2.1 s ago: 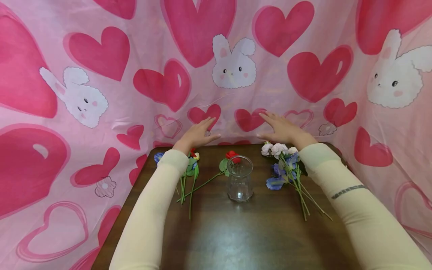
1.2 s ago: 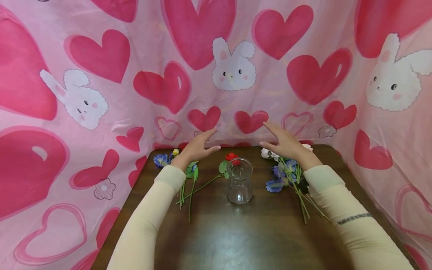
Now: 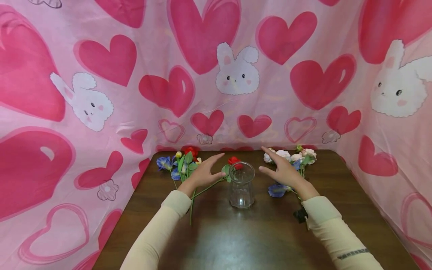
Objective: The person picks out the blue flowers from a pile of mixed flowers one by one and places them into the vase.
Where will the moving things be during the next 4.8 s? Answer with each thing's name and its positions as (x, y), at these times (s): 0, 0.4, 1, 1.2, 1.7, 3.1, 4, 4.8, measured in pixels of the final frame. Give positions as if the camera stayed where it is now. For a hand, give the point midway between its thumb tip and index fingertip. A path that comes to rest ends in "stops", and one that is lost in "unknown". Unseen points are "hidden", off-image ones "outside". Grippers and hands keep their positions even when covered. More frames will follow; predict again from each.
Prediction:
left hand: (225, 165) (230, 173) (237, 179) (239, 179) (242, 182) stops
right hand: (261, 158) (261, 163) (266, 167) (269, 167) (281, 168) (301, 190) (302, 198) (308, 196)

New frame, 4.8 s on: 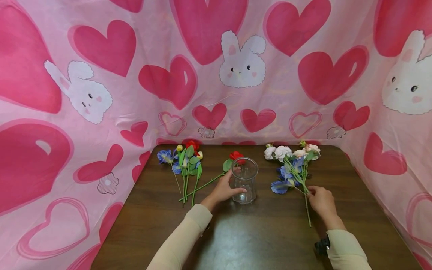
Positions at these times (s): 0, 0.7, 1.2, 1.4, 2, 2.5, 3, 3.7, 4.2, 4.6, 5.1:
pale pink flower sprig: (288, 163) (287, 163) (287, 160) (288, 158) (295, 153) (300, 149) (311, 150) (338, 159) (344, 165) (342, 170) (340, 173)
right hand: (312, 194) (316, 196) (315, 193) (316, 191) (322, 188) (326, 186) (337, 187) (359, 198) (360, 204) (356, 209) (353, 210)

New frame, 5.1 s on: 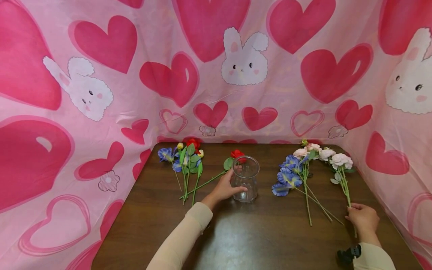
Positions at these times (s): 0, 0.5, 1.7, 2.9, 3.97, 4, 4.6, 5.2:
blue iris flower: (292, 164) (292, 164) (292, 164) (292, 164) (293, 163) (292, 163) (293, 160) (302, 149)
right hand: (354, 210) (353, 211) (344, 200) (326, 212) (328, 211) (328, 211) (330, 207) (330, 198)

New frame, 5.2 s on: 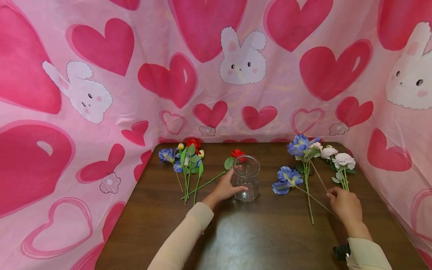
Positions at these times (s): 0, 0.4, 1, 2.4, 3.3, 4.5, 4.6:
blue iris flower: (302, 148) (311, 135) (307, 125) (287, 109) (254, 115) (240, 124) (240, 124)
left hand: (245, 178) (245, 178) (245, 178) (240, 168) (246, 148) (249, 145) (249, 145)
right hand: (332, 196) (328, 190) (320, 182) (299, 167) (269, 171) (257, 177) (257, 177)

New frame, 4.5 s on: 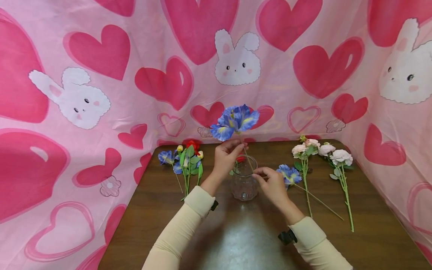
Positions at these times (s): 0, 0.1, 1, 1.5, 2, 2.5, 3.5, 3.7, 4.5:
blue iris flower: (236, 124) (235, 124) (225, 112) (223, 111) (234, 122) (244, 128) (249, 132) (251, 134) (254, 142)
left hand: (244, 144) (244, 144) (235, 133) (233, 130) (240, 140) (246, 147) (249, 151) (249, 154) (252, 160)
right hand: (254, 175) (254, 175) (262, 171) (256, 175) (251, 178) (246, 177) stops

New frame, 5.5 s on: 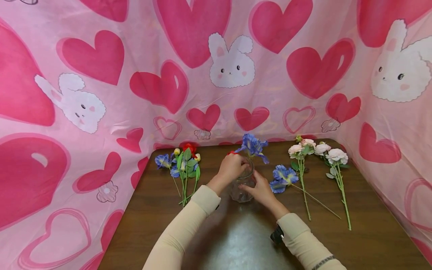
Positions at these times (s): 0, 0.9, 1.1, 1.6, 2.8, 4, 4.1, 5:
left hand: (249, 165) (250, 167) (250, 165) (246, 162) (232, 161) (238, 173) stops

